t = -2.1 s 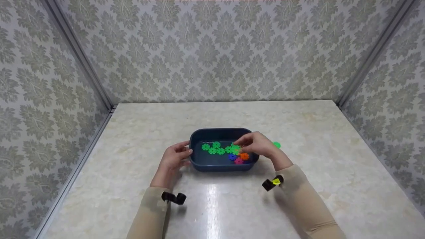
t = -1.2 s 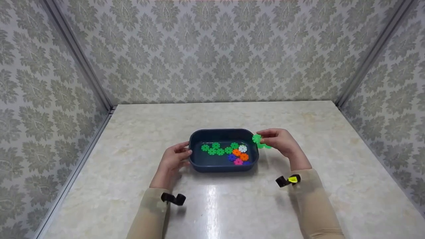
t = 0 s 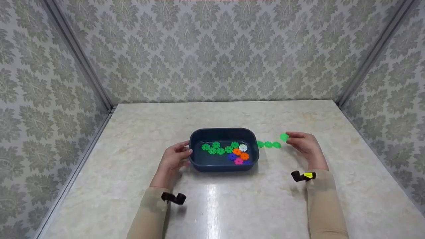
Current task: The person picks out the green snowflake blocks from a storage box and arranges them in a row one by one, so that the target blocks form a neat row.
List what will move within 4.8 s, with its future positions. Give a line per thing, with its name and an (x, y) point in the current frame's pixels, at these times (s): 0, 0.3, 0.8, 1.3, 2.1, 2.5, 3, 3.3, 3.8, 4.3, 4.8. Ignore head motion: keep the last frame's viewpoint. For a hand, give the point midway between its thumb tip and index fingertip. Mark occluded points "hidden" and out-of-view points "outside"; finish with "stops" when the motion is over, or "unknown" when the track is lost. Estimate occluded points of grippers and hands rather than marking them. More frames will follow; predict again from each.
right hand: (283, 134) (283, 137) (283, 140) (284, 141) (281, 135) (276, 131) (266, 129) (254, 129) (232, 132) (224, 140) (224, 148)

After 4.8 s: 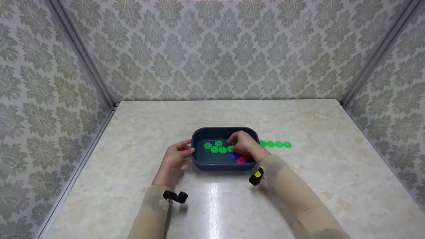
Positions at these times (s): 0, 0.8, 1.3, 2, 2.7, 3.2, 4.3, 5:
green snowflake block: (230, 149) (232, 150) (234, 145) (252, 140) (270, 136) (283, 136) (296, 141) (296, 144)
right hand: (226, 146) (228, 147) (230, 142) (248, 135) (267, 132) (281, 130) (294, 138) (294, 140)

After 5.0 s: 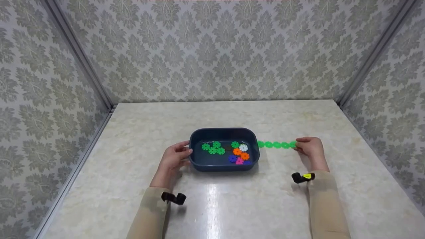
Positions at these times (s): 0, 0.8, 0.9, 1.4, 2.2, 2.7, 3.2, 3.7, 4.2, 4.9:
right hand: (292, 140) (293, 140) (293, 138) (286, 133) (273, 129) (252, 128) (233, 132) (229, 138) (228, 143) (229, 144)

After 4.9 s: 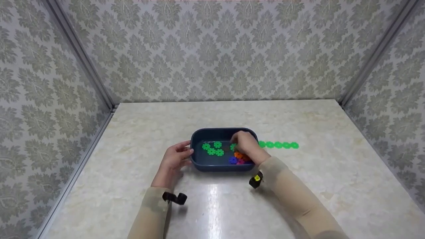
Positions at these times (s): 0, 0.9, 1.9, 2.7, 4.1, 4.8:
green snowflake block: (234, 147) (238, 142) (264, 134) (288, 136) (303, 144) (303, 145)
right hand: (230, 144) (234, 139) (262, 130) (286, 131) (302, 141) (303, 141)

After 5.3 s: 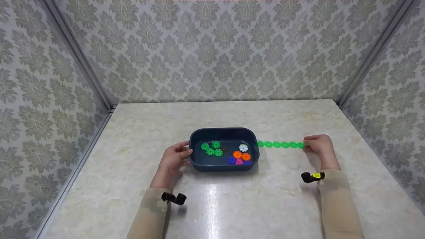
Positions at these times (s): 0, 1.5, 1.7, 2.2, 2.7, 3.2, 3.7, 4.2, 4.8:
right hand: (300, 138) (262, 126) (255, 126) (239, 128) (224, 135) (215, 144) (214, 150) stops

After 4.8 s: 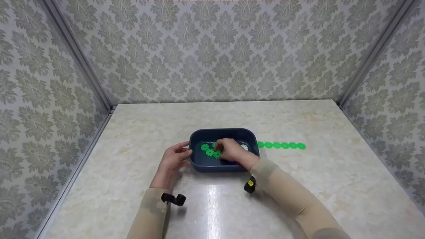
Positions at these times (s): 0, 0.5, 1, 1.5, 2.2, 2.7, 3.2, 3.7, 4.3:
green snowflake block: (217, 155) (219, 153) (223, 150) (228, 146) (249, 139) (264, 136) (278, 135) (291, 136) (306, 139)
right hand: (214, 153) (214, 153) (220, 149) (225, 144) (245, 138) (261, 135) (274, 133) (287, 133) (301, 137)

